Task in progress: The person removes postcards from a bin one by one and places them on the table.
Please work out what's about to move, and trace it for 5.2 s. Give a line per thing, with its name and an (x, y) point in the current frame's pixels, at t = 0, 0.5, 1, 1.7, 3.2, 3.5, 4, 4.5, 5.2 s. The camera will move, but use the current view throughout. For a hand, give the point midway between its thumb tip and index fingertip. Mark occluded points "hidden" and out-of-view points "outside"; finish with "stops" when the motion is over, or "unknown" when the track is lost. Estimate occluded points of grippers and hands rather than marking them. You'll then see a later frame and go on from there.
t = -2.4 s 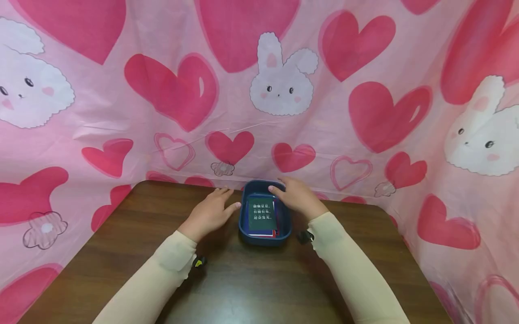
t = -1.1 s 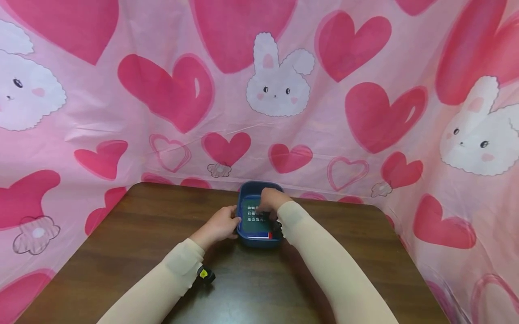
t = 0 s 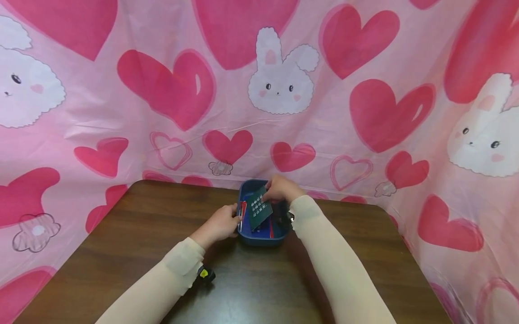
dark green postcard with white text: (259, 209) (282, 194) (306, 200) (302, 219) (301, 223) stops
blue postcard with white text: (259, 226) (259, 226) (259, 226) (259, 226) (259, 226) (259, 226) (258, 220) (257, 218) (257, 210)
right hand: (264, 198) (289, 186) (314, 197) (312, 218) (268, 199) (265, 207) (262, 211) (263, 211) (267, 200)

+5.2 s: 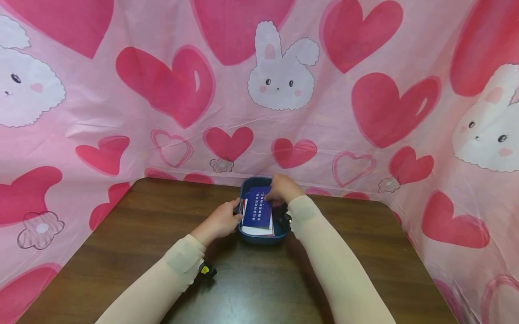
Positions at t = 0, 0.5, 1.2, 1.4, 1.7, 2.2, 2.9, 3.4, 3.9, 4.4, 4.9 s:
blue postcard with white text: (257, 208) (263, 192) (308, 197) (311, 205) (307, 212) (305, 214) stops
white postcard with small dark text: (258, 228) (258, 228) (258, 228) (258, 228) (258, 228) (258, 228) (258, 228) (258, 228) (258, 228) (257, 217) (259, 214)
right hand: (268, 198) (274, 182) (319, 189) (320, 198) (317, 205) (315, 211) (312, 203) (283, 193) (264, 203) (262, 210) (266, 205)

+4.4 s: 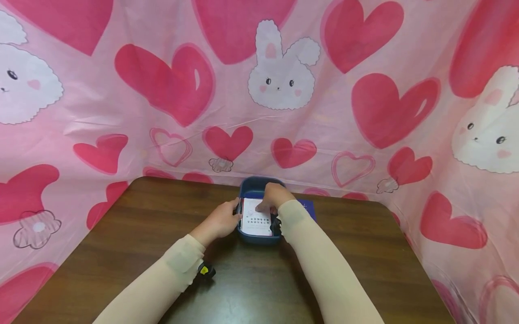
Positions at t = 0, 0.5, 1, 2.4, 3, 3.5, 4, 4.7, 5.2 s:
white postcard with small dark text: (257, 217) (258, 214) (273, 204) (311, 214) (310, 216) (310, 216) (313, 210) stops
right hand: (261, 210) (265, 204) (277, 187) (315, 202) (315, 205) (314, 205) (315, 202) (284, 193) (266, 197)

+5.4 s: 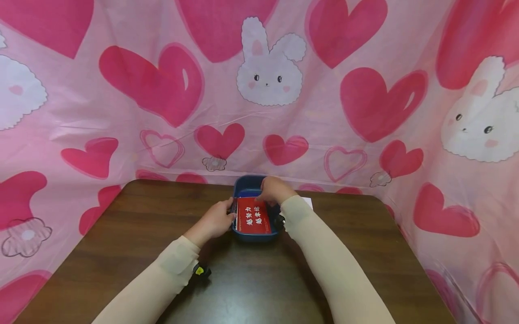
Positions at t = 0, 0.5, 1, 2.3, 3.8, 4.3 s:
red postcard with large white characters: (253, 216) (252, 214) (253, 211) (293, 197) (296, 213) (292, 213)
right hand: (259, 200) (255, 204) (261, 202) (306, 182) (311, 205) (312, 203)

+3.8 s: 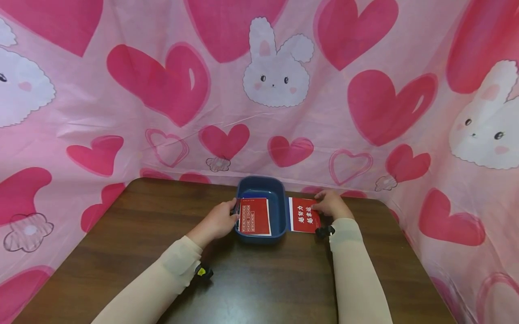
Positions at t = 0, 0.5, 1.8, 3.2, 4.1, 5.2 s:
red postcard with small white text lines: (255, 216) (255, 216) (255, 216) (255, 217) (272, 196) (312, 210)
right hand: (315, 206) (316, 203) (266, 192) (262, 207) (276, 179) (317, 197)

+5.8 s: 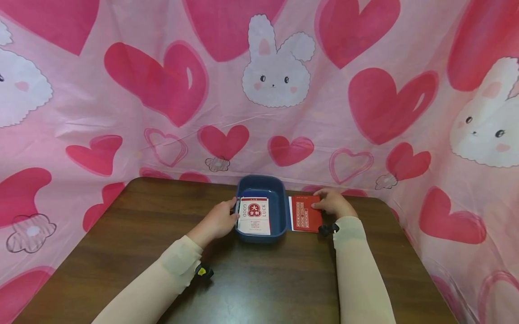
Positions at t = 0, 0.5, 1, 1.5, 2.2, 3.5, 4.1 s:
white good luck postcard with red emblem: (254, 216) (254, 216) (254, 216) (254, 216) (254, 216) (260, 209) (279, 197)
right hand: (315, 203) (315, 204) (311, 192) (291, 187) (263, 192) (261, 193) (280, 181)

